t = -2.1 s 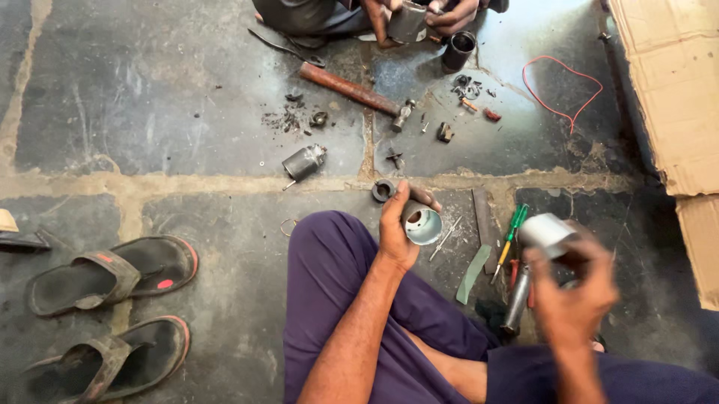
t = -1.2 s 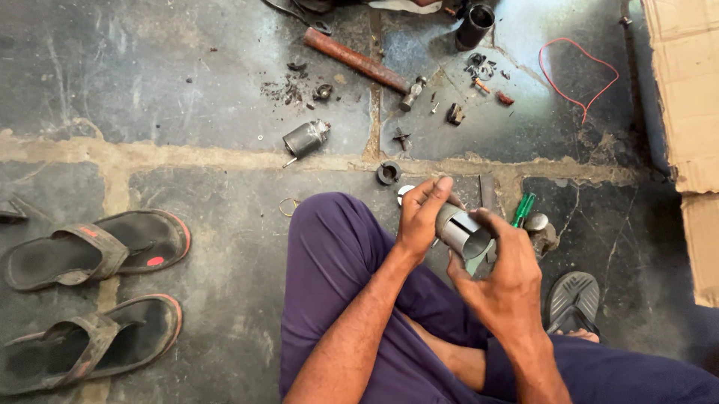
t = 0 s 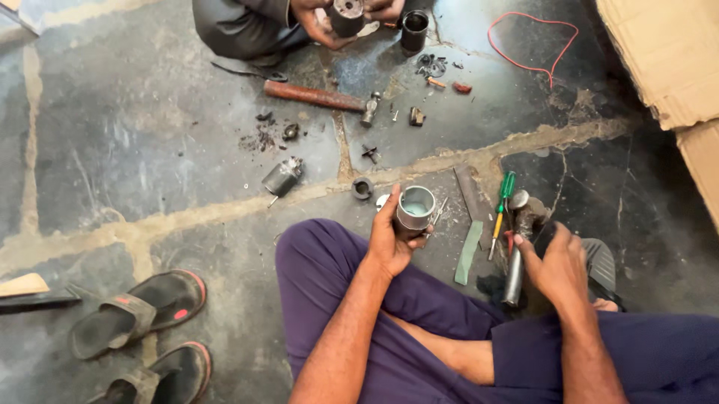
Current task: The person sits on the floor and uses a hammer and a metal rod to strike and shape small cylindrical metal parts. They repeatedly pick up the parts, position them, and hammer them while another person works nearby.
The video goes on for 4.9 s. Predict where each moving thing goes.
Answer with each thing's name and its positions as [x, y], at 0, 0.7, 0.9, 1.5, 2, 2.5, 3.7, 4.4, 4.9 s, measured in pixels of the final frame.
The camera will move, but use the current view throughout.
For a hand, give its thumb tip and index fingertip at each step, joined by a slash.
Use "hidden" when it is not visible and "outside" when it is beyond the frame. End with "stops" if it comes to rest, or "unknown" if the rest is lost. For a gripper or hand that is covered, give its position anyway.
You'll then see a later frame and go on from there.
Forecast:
steel cylindrical housing: [411, 218] [395, 215] [396, 218] [402, 222] [413, 223] [412, 228] [405, 223] [395, 208] [413, 200]
slotted silver metal sleeve: [416, 204] [411, 211] [412, 216] [421, 225] [429, 224] [430, 231] [416, 219] hidden hidden
metal-handled hammer: [521, 238] [519, 235] [530, 261] [551, 294] [507, 279] [510, 279] [482, 228] [550, 207] [562, 201]
left hand: [392, 187]/[418, 199] [373, 182]/[397, 199] [372, 184]/[400, 200] [375, 183]/[409, 204] [379, 185]/[417, 207] [379, 187]/[421, 212] [365, 194]/[399, 207] [418, 218]/[394, 192] [422, 218]/[407, 179]
right hand: [509, 235]/[550, 213] [503, 251]/[517, 232] [507, 291]/[522, 268] [505, 311]/[532, 284] [476, 304]/[510, 271] [478, 302]/[506, 270] [474, 258]/[500, 229] [530, 221]/[560, 202] [505, 209]/[460, 207]

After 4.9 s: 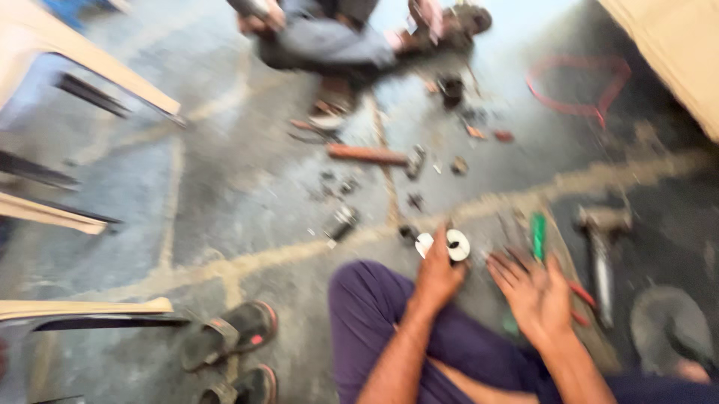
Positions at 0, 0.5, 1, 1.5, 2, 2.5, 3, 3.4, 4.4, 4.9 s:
steel cylindrical housing: [455, 246] [469, 256] [473, 255] [497, 257] [508, 256] [514, 253] [517, 254] [511, 242] [478, 246] [501, 271]
left hand: [466, 264]/[448, 225] [479, 273]/[464, 233] [488, 272]/[467, 238] [510, 272]/[491, 240] [513, 273]/[497, 240] [514, 270]/[498, 236] [505, 272]/[499, 236] [499, 255]/[497, 234] [423, 251]/[412, 238] [446, 259]/[438, 234]
right hand: [552, 254]/[506, 252] [552, 249]/[505, 247] [525, 256]/[516, 248] [495, 182]/[509, 147] [508, 172]/[525, 142] [496, 175]/[511, 138] [496, 186]/[519, 150] [493, 249]/[515, 221] [460, 265]/[470, 225] [510, 269]/[499, 255]

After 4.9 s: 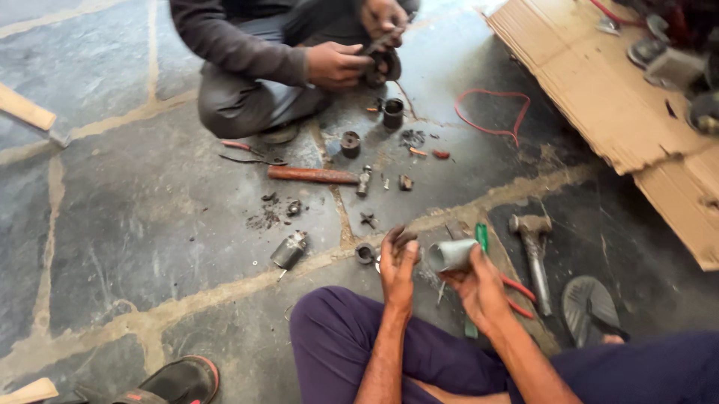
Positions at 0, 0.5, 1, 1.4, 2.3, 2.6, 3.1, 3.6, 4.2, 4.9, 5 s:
steel cylindrical housing: [460, 254] [428, 251] [423, 247] [427, 248] [434, 252] [430, 252] [431, 252] [430, 252] [434, 254] [429, 257] [428, 253]
slotted silver metal sleeve: [442, 257] [441, 253] [424, 242] [428, 245] [435, 247] [432, 247] [433, 247] [432, 247] [434, 251] hidden hidden
metal-handled hammer: [535, 252] [535, 252] [535, 252] [531, 217] [476, 252] [458, 255] [464, 245] [459, 239] [458, 241] [442, 258] [443, 251]
left hand: [414, 249]/[401, 229] [444, 258]/[432, 238] [443, 248]/[420, 233] [446, 256]/[421, 230] [443, 260]/[427, 236] [436, 261]/[414, 222] [440, 263]/[427, 237] stops
right hand: [468, 250]/[455, 241] [455, 251]/[431, 258] [468, 242]/[475, 233] [517, 241]/[540, 240] [482, 282]/[492, 255] [467, 282]/[473, 253] [471, 275]/[479, 246] [467, 271]/[473, 243] [464, 269]/[472, 240] [452, 280]/[452, 250] [456, 279]/[459, 250]

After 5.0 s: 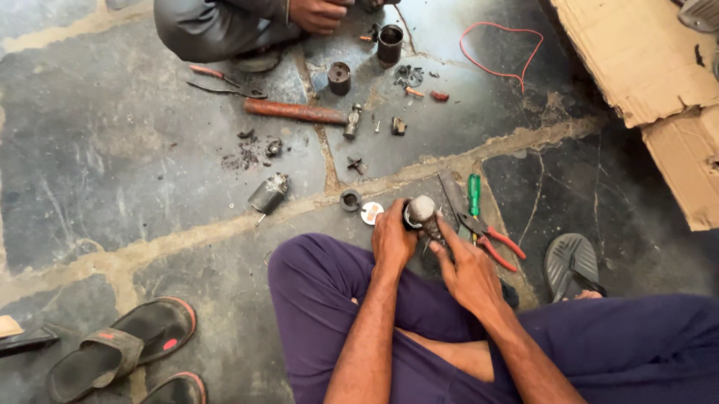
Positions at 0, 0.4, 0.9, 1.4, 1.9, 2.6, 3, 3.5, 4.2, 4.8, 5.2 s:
steel cylindrical housing: [410, 218] [412, 224] [414, 222] [414, 222] [411, 185] stops
metal-handled hammer: [426, 219] [425, 225] [429, 225] [519, 194] [519, 178] stops
dark metal cylinder: [339, 77] [339, 77] [339, 77] [339, 77] [339, 77] [345, 68] [339, 30] [248, 33] [231, 12] [210, 16] [316, 63]
narrow flat metal blade: [398, 97] [398, 97] [398, 97] [398, 97] [398, 97] [398, 97] [398, 97] [398, 97] [392, 89] [445, 109] [444, 208]
left hand: [420, 232]/[409, 204] [421, 232]/[409, 203] [418, 232]/[409, 204] [428, 235]/[402, 200] [355, 118]/[330, 101] [358, 79]/[332, 52] [365, 32]/[329, 28] [226, 26]/[247, 21] outside outside [355, 83]/[334, 63]
right hand: [436, 248]/[442, 218] [433, 248]/[438, 219] [435, 249]/[440, 219] [513, 208]/[533, 186] [461, 214]/[490, 185] [451, 205]/[482, 170] [453, 201]/[484, 169] [469, 195]/[496, 165] [415, 104]/[407, 89] [453, 142]/[462, 133] [474, 248]/[470, 223]

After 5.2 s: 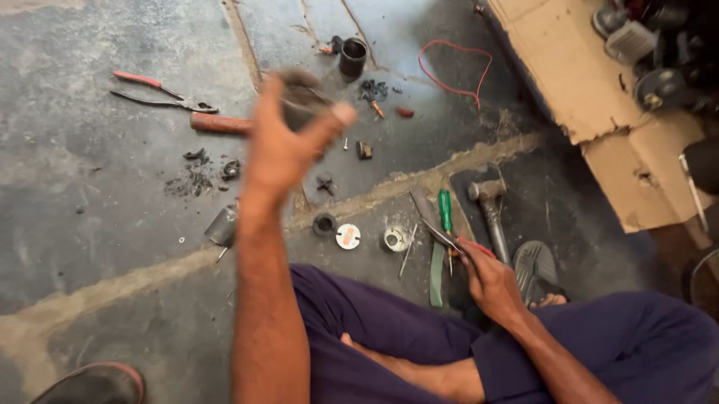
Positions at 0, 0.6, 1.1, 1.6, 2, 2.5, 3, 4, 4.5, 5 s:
metal-handled hammer: [491, 212] [491, 212] [491, 212] [491, 212] [491, 212] [491, 212] [491, 212] [462, 212] [459, 210] [507, 216]
dark metal cylinder: [301, 103] [386, 278] [372, 249] [368, 253] [369, 255] [384, 258] [385, 260] [391, 265] [392, 264] [387, 262]
thin metal rod: [408, 250] [408, 250] [408, 250] [408, 250] [433, 253] [467, 257] [437, 255] [416, 245] [424, 251] [421, 253]
narrow flat metal blade: [433, 228] [440, 238] [435, 248] stops
red-handled combination pliers: [466, 246] [466, 246] [469, 257] [496, 247] stops
left hand: [349, 124]/[318, 96] [394, 298]/[381, 257] [387, 261]/[368, 234] [372, 277]/[373, 237] [372, 277]/[380, 240] [379, 276]/[393, 241] [389, 281]/[397, 243] [400, 259]/[401, 249] [401, 264]/[401, 254] [395, 264]/[395, 258]
right hand: [465, 266]/[460, 242] [456, 263]/[453, 245] [460, 287]/[460, 278] [448, 268]/[446, 255] [448, 275]/[454, 271] [458, 258]/[456, 253] [426, 257]/[422, 252] [446, 232]/[468, 219] [449, 230]/[464, 221] [492, 235]/[485, 224]

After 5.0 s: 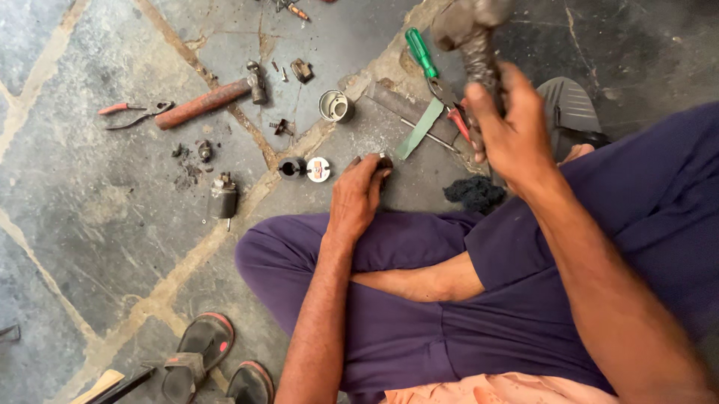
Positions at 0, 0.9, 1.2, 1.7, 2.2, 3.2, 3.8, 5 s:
metal-handled hammer: [480, 58] [391, 184] [431, 166] [428, 167] [487, 140] [488, 139] [481, 133] [570, 113]
dark metal cylinder: [381, 169] [376, 176] [384, 169] [376, 172] [363, 184] [376, 180] [379, 174] [371, 159]
thin metal rod: [382, 156] [378, 164] [376, 167] [409, 226] [423, 222] [385, 166] [383, 155] [395, 128]
left hand: [385, 170]/[383, 164] [379, 178]/[383, 162] [380, 178]/[382, 165] [369, 175]/[376, 167] [425, 235]/[441, 224] [384, 181]/[383, 169] [388, 174]/[382, 159] [428, 164]/[432, 151]
right hand: [472, 94]/[474, 77] [414, 212]/[418, 163] [436, 207]/[452, 168] [439, 196]/[451, 150] [485, 159]/[478, 137] [480, 161]/[474, 133] [482, 153]/[476, 136] [555, 120]/[535, 121]

